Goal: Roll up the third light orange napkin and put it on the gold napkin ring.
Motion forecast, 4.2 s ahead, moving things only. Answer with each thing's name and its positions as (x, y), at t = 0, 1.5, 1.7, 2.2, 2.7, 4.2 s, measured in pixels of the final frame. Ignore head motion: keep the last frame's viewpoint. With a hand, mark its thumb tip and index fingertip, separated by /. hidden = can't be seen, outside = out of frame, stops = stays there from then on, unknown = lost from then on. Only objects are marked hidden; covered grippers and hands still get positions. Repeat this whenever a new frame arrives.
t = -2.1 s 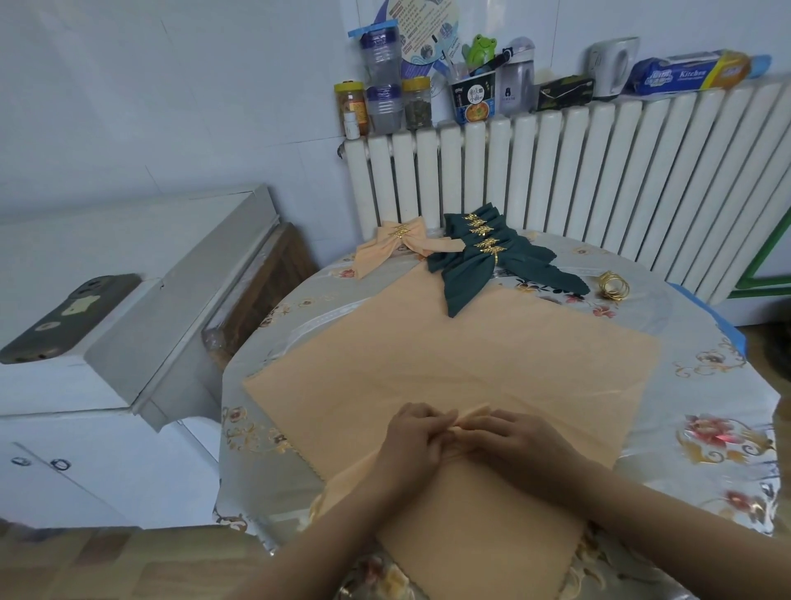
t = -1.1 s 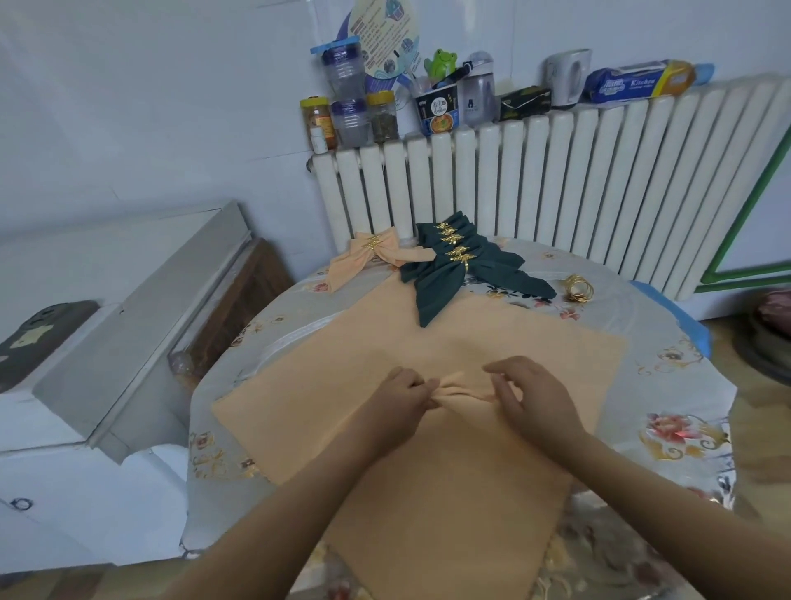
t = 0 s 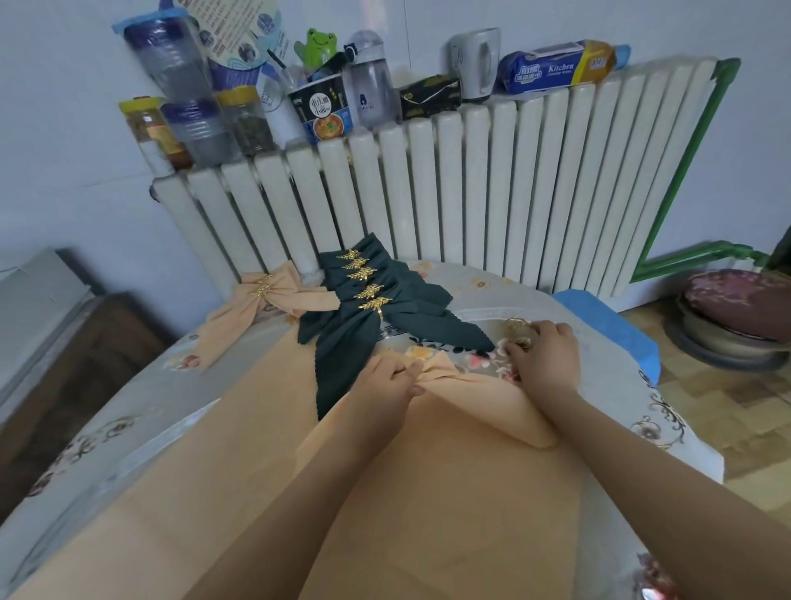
light orange cloth napkin: (426, 375) outside outside outside outside outside
gold leaf napkin ring: (520, 343) outside outside outside outside outside
left hand: (414, 396)/(414, 373) outside/(283, 558) outside/(287, 575) outside/(313, 538) outside outside
right hand: (511, 342)/(533, 328) outside outside outside/(366, 579) outside/(397, 575) outside

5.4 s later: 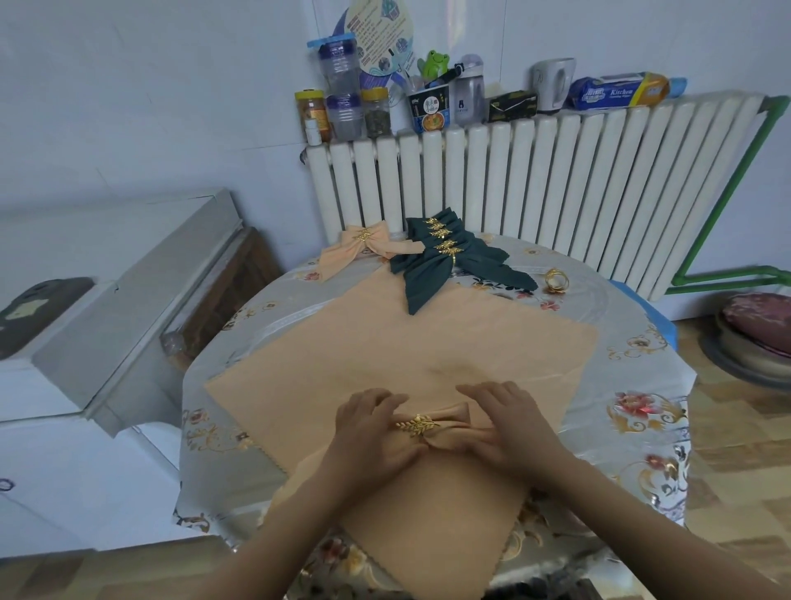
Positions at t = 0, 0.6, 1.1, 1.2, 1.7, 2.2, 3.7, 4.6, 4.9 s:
light orange cloth napkin: (441, 430) (413, 434) (411, 447) (414, 449) (424, 435) (439, 431) (378, 301) (365, 247) (368, 258)
gold leaf napkin ring: (418, 426) (418, 419) (416, 421) (415, 421) (424, 420) (422, 424) (377, 293) (365, 241) (367, 251)
left hand: (421, 444)/(407, 402) (397, 438)/(389, 434) (410, 436)/(401, 441) (411, 443)/(409, 446) (411, 422)/(393, 393) (438, 442)/(431, 405) (341, 288)/(342, 308) (340, 240)/(337, 240) (337, 248)/(336, 250)
right hand: (454, 434)/(451, 388) (422, 426)/(411, 402) (420, 428)/(413, 404) (420, 426)/(412, 401) (466, 407)/(467, 394) (471, 437)/(479, 398) (412, 284)/(408, 294) (387, 231)/(388, 233) (395, 243)/(393, 244)

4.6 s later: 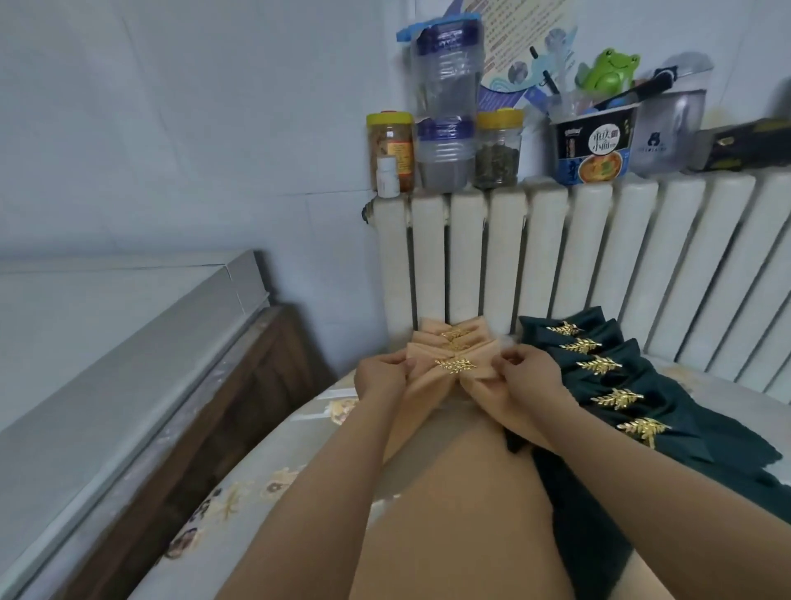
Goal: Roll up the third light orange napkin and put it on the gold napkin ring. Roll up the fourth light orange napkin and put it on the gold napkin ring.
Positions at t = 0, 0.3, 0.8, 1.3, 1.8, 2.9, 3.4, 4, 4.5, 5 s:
light orange cloth napkin: (454, 374) (455, 386) stops
light orange cloth napkin: (457, 544) (457, 544) (457, 544) (457, 544) hidden hidden hidden outside outside outside
left hand: (412, 359)/(407, 355) (405, 369)/(403, 367) (441, 407)/(455, 388) outside unknown
right hand: (497, 353)/(498, 353) (505, 370)/(500, 366) (519, 415)/(515, 390) outside unknown

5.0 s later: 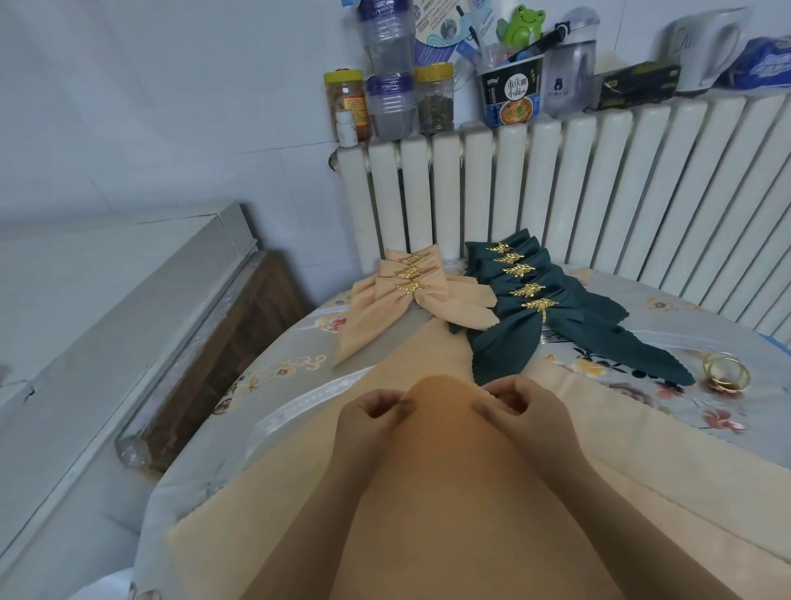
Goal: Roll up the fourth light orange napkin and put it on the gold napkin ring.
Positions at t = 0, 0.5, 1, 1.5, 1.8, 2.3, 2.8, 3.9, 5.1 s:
light orange cloth napkin: (451, 526) (453, 527) (450, 534) (449, 534) (453, 541) (457, 555) (463, 565) outside outside
left hand: (413, 402)/(416, 401) (418, 403)/(424, 402) (412, 426)/(431, 419) (453, 428)/(436, 407) (438, 438)/(437, 447) (446, 457)/(444, 457) (443, 462)/(443, 460) (452, 557)/(447, 551) outside
right hand: (476, 400)/(480, 393) (485, 401)/(468, 398) (466, 413)/(451, 423) (442, 415)/(444, 402) (462, 443)/(466, 449) (451, 455)/(461, 441) (483, 491)/(487, 482) (501, 561)/(514, 554) outside

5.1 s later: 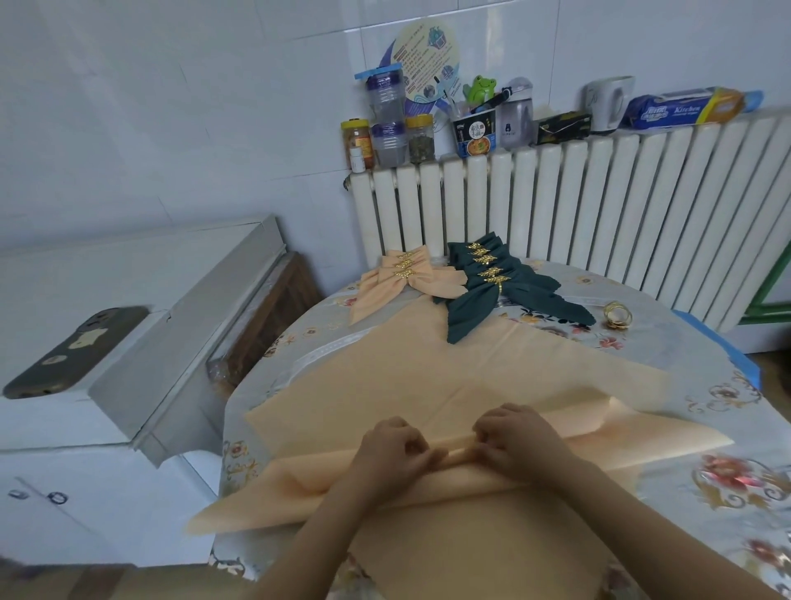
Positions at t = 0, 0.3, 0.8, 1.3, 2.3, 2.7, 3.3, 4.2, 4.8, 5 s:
light orange cloth napkin: (455, 466) (454, 468) (466, 483) (420, 488) (418, 496) (427, 503) (453, 502) (484, 493) (462, 511) (469, 503)
left hand: (438, 445)/(428, 446) (438, 450)/(431, 412) (451, 501)/(444, 439) (410, 479)/(409, 442) (410, 480)/(401, 508) (410, 493)/(422, 481) (441, 513)/(446, 460) (454, 513)/(443, 475) (456, 478)/(438, 487) (458, 486)/(439, 479)
right hand: (466, 440)/(472, 434) (464, 437)/(458, 399) (490, 471)/(483, 475) (432, 481)/(429, 469) (420, 482)/(409, 467) (428, 515)/(445, 520) (457, 509)/(457, 489) (501, 460)/(503, 441) (484, 488)/(471, 475) (486, 466)/(469, 460)

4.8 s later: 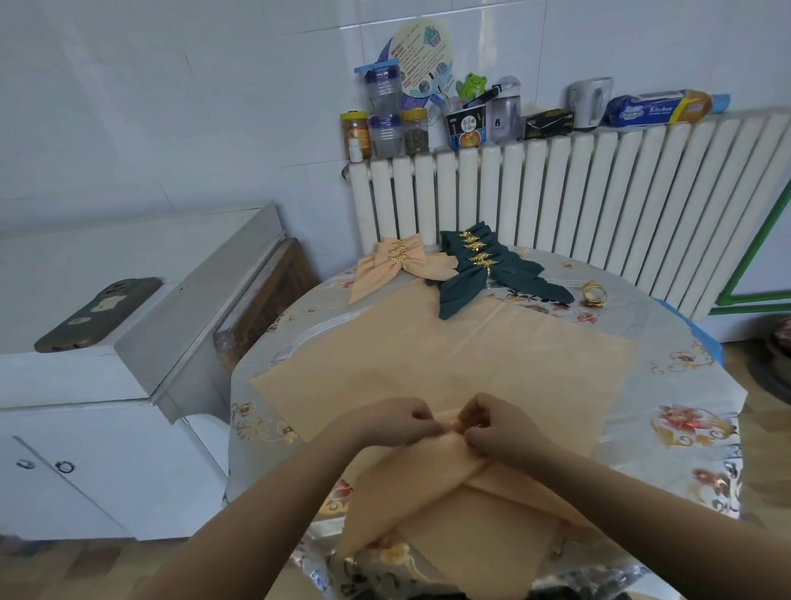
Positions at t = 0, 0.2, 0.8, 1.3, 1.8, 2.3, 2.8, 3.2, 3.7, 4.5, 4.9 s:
light orange cloth napkin: (451, 452) (457, 446) (450, 452) (457, 447) (449, 430) (453, 430) (455, 428) (458, 423) (462, 417) (499, 323) (501, 318)
left hand: (447, 422)/(430, 434) (448, 432)/(431, 429) (431, 446)/(444, 423) (459, 462)/(457, 414) (441, 423)/(453, 392) (455, 437)/(453, 395) (461, 437)/(451, 406) (457, 423)/(453, 408) (457, 414)/(464, 405) (482, 324)/(488, 313) (477, 328)/(491, 308)
right hand: (470, 432)/(460, 421) (473, 414)/(458, 410) (462, 423)/(460, 415) (462, 448)/(456, 439) (468, 430)/(454, 419) (463, 438)/(457, 423) (459, 430)/(454, 426) (459, 421)/(458, 421) (469, 402)/(470, 405) (576, 312)/(596, 301) (584, 298)/(608, 279)

